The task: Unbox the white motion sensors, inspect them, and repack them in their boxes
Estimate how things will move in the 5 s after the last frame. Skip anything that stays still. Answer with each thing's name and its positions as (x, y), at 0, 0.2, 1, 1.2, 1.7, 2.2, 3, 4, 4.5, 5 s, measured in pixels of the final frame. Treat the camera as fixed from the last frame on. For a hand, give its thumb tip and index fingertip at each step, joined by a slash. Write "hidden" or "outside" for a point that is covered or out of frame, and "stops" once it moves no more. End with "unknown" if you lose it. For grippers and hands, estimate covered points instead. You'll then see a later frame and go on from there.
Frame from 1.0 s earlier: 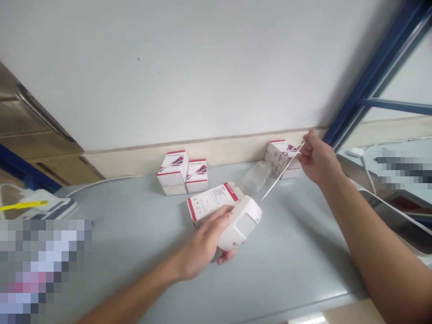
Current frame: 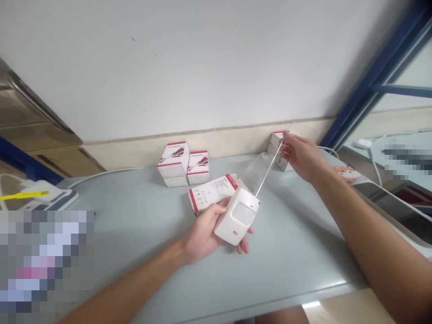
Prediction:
white motion sensor with antenna: (238, 217) (237, 215) (238, 215) (238, 214) (237, 216) (234, 218) (233, 218) (220, 202) (210, 190) (208, 190)
left hand: (227, 207)/(247, 205) (226, 205)/(246, 207) (228, 209)/(248, 206) (228, 208)/(249, 208) (227, 207)/(247, 211) (227, 206)/(245, 213) (227, 205)/(245, 210) (208, 195)/(228, 191) (199, 184)/(221, 183) (200, 184)/(221, 185)
right hand: (281, 130)/(283, 140) (282, 130)/(286, 137) (285, 133)/(291, 131) (285, 137)/(292, 128) (282, 137)/(290, 129) (281, 138)/(289, 128) (276, 145)/(282, 137) (250, 154)/(245, 153) (238, 180)/(223, 166) (257, 169)/(259, 169)

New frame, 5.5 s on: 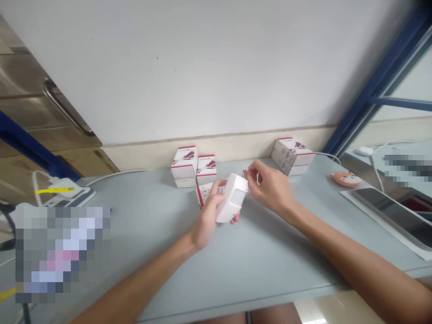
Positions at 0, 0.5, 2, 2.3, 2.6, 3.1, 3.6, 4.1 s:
white motion sensor with antenna: (232, 198) (237, 199) (227, 178) (229, 174) (229, 176) stops
clear plastic bag: (248, 174) (248, 168) (235, 161) (233, 160) (231, 167) (230, 172) (230, 178) (230, 179)
left hand: (226, 193)/(234, 186) (236, 197)/(236, 189) (216, 179)/(224, 170) (219, 178)/(218, 160) (221, 177)/(222, 171) (227, 188)/(226, 172) (233, 193)/(227, 178) (230, 187)/(223, 170)
right hand: (245, 174)/(252, 179) (247, 174)/(252, 180) (231, 183)/(231, 175) (234, 182)/(232, 179) (233, 188)/(232, 183) (232, 191)/(230, 184) (230, 197)/(228, 187) (233, 191)/(230, 180)

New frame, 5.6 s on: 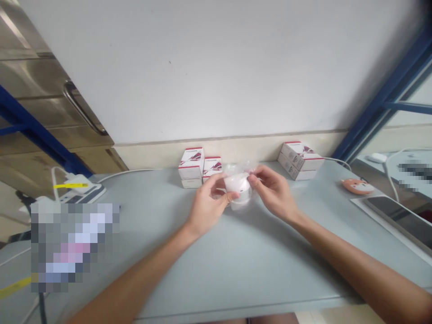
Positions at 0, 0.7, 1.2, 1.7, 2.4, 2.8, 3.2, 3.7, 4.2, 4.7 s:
white motion sensor with antenna: (238, 187) (252, 196) (253, 195) (251, 197) (228, 182) (225, 179) (229, 180) (229, 179) (226, 178) (236, 174)
clear plastic bag: (238, 184) (253, 193) (253, 193) (251, 195) (228, 181) (225, 178) (229, 180) (231, 179) (227, 179) (236, 174)
left hand: (241, 193)/(231, 177) (249, 206)/(244, 192) (251, 209)/(244, 200) (257, 217)/(247, 203) (223, 175)/(229, 171) (222, 174)/(226, 166) (227, 177)/(229, 167) (226, 176)/(227, 164) (231, 178)/(228, 163) (236, 187)/(217, 158)
right hand: (249, 177)/(249, 180) (262, 188)/(255, 188) (263, 205)/(251, 194) (259, 219)/(248, 205) (247, 181)/(247, 183) (247, 182)/(242, 177) (246, 180)/(242, 180) (247, 179)/(246, 178) (247, 173)/(249, 183) (252, 174)/(260, 177)

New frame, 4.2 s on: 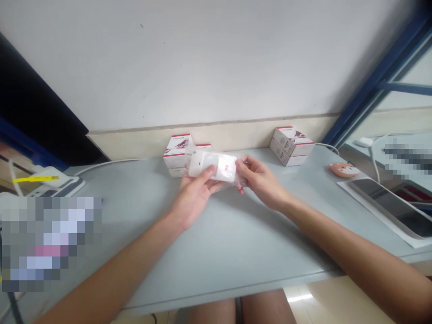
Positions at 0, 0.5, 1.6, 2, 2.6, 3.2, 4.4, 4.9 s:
white motion sensor with antenna: (213, 166) (224, 161) (223, 176) (224, 173) (229, 167) (223, 163) (225, 168) (244, 162)
clear plastic bag: (215, 166) (224, 161) (223, 176) (224, 174) (229, 167) (224, 163) (225, 166) (244, 161)
red and white sensor box: (208, 180) (208, 180) (208, 180) (208, 180) (208, 180) (208, 180) hidden (218, 180)
left hand: (218, 165)/(216, 149) (223, 174)/(204, 144) (219, 171)/(218, 167) (208, 161)/(215, 162) (227, 169)/(217, 168) (203, 159)/(212, 167) (210, 165)/(220, 159) (218, 188)/(219, 171)
right hand: (236, 159)/(238, 169) (241, 160)/(249, 163) (238, 163)/(244, 173) (241, 156)/(246, 167) (245, 156)/(248, 149) (251, 161)/(248, 153) (225, 198)/(227, 155) (240, 170)/(243, 157)

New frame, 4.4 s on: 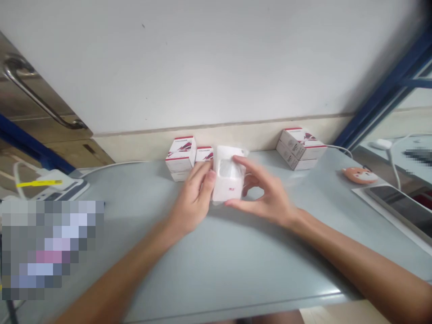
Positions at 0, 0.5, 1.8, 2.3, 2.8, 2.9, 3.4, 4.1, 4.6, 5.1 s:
white motion sensor with antenna: (229, 174) (250, 166) (238, 154) (234, 161) (229, 168) (228, 170) (232, 183) stops
clear plastic bag: (229, 172) (250, 165) (240, 152) (235, 159) (230, 166) (228, 168) (232, 181) stops
red and white sensor box: hidden (222, 185) (219, 173) (222, 174) (231, 185) (228, 190) (231, 195) (232, 194) (232, 199) (234, 204)
left hand: (213, 171)/(224, 163) (221, 193)/(222, 175) (218, 182)/(216, 169) (225, 186)/(220, 168) (230, 192)/(216, 160) (231, 191)/(213, 156) (235, 200)/(211, 169) (233, 196)/(214, 173) (221, 196)/(215, 188) (225, 197)/(217, 188)
right hand: (229, 207)/(231, 160) (245, 175)/(248, 161) (254, 156)/(247, 149) (242, 166)/(249, 147) (247, 168)/(245, 152) (244, 176)/(240, 155) (247, 183)/(244, 163) (248, 181)/(249, 175) (248, 185)/(240, 180) (249, 185)/(240, 176)

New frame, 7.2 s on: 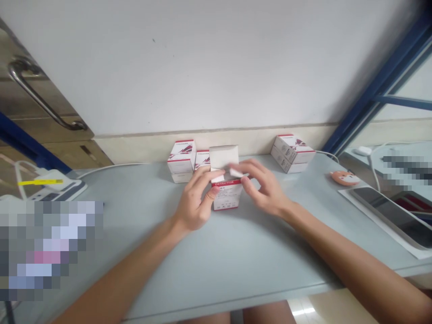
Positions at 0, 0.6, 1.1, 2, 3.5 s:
red and white sensor box: (226, 193) (228, 193) (229, 192) (230, 192) (202, 154)
left hand: (218, 186)/(225, 175) (221, 192)/(227, 174) (222, 190)/(223, 167) (224, 190)/(231, 174) (179, 167)/(169, 153)
right hand: (241, 180)/(230, 166) (240, 183)/(238, 171) (241, 178)/(240, 176) (239, 181)/(241, 184) (254, 149)/(252, 137)

